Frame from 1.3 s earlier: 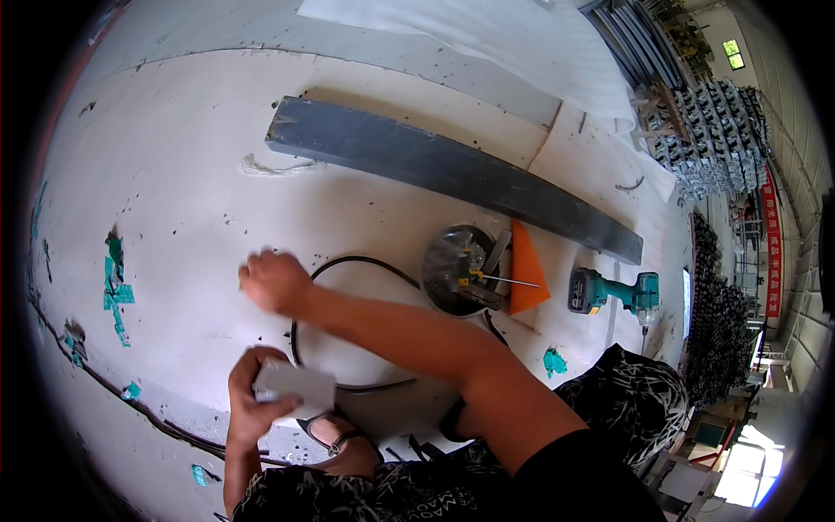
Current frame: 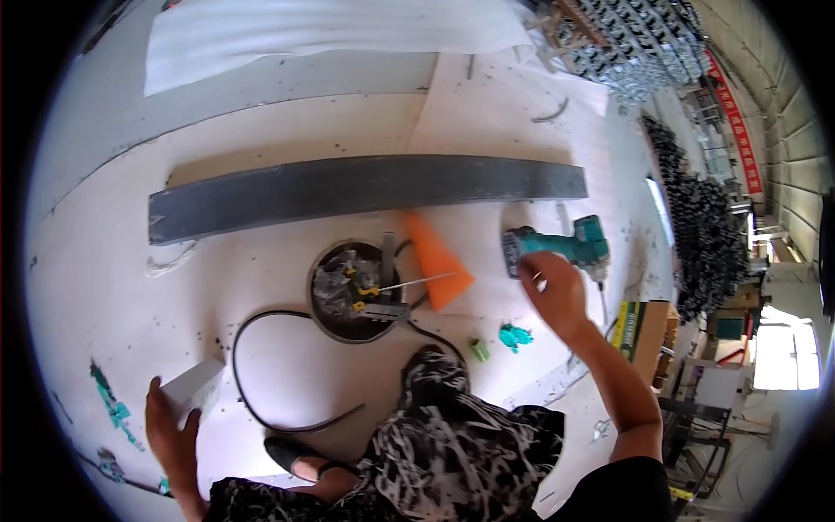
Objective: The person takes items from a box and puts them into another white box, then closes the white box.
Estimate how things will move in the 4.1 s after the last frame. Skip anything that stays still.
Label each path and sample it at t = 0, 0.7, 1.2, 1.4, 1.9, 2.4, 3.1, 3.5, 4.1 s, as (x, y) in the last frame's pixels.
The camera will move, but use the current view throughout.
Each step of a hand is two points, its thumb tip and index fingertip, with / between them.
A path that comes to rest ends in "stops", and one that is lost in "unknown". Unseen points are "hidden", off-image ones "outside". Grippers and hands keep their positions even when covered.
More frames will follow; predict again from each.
small white box: (192, 389) (203, 391) (232, 402) (225, 408) (228, 452) (231, 454) (226, 454) (250, 472) (396, 457)
round metal bowl of hardware: (354, 291) (350, 317) (363, 368) (364, 366) (368, 372) (371, 383) (371, 392) (450, 393) (581, 362)
yellow and black T-handle wrench: (385, 288) (381, 308) (383, 346) (388, 344) (393, 364) (395, 376) (375, 373) (402, 355) (514, 274)
left hand: (187, 419)/(155, 379) (194, 409)/(180, 385) (222, 423)/(204, 403) (220, 426)/(180, 390) (222, 464)/(196, 458) (220, 475)/(210, 477) (216, 465)/(197, 465) (250, 496)/(218, 481) (384, 499)/(348, 469)
right hand: (523, 275)/(524, 265) (387, 336)/(381, 325) (414, 359)/(414, 359) (418, 359)/(416, 359) (419, 380)/(416, 349) (420, 387)/(421, 366) (403, 369)/(401, 362) (480, 380)/(482, 377) (590, 359)/(582, 355)

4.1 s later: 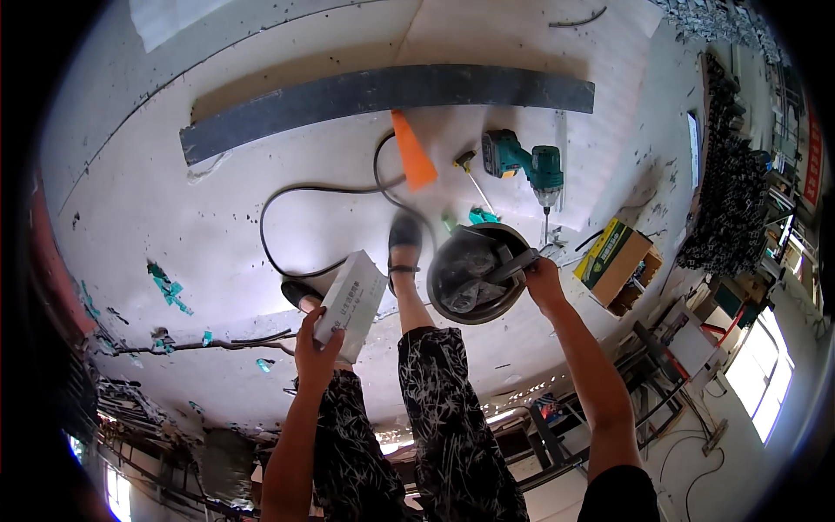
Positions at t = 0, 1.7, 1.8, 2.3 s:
small white box: (351, 305) (362, 327) stops
round metal bowl of hardware: (478, 274) (548, 260) (535, 243) (509, 213)
yellow and black T-handle wrench: (472, 177) (575, 213) (561, 197) (550, 162)
left hand: (338, 333)/(321, 310) (352, 350)/(337, 336) stops
right hand: (517, 267)/(514, 261) (581, 237)/(572, 229) (561, 223)/(556, 210) (539, 194)/(533, 186)

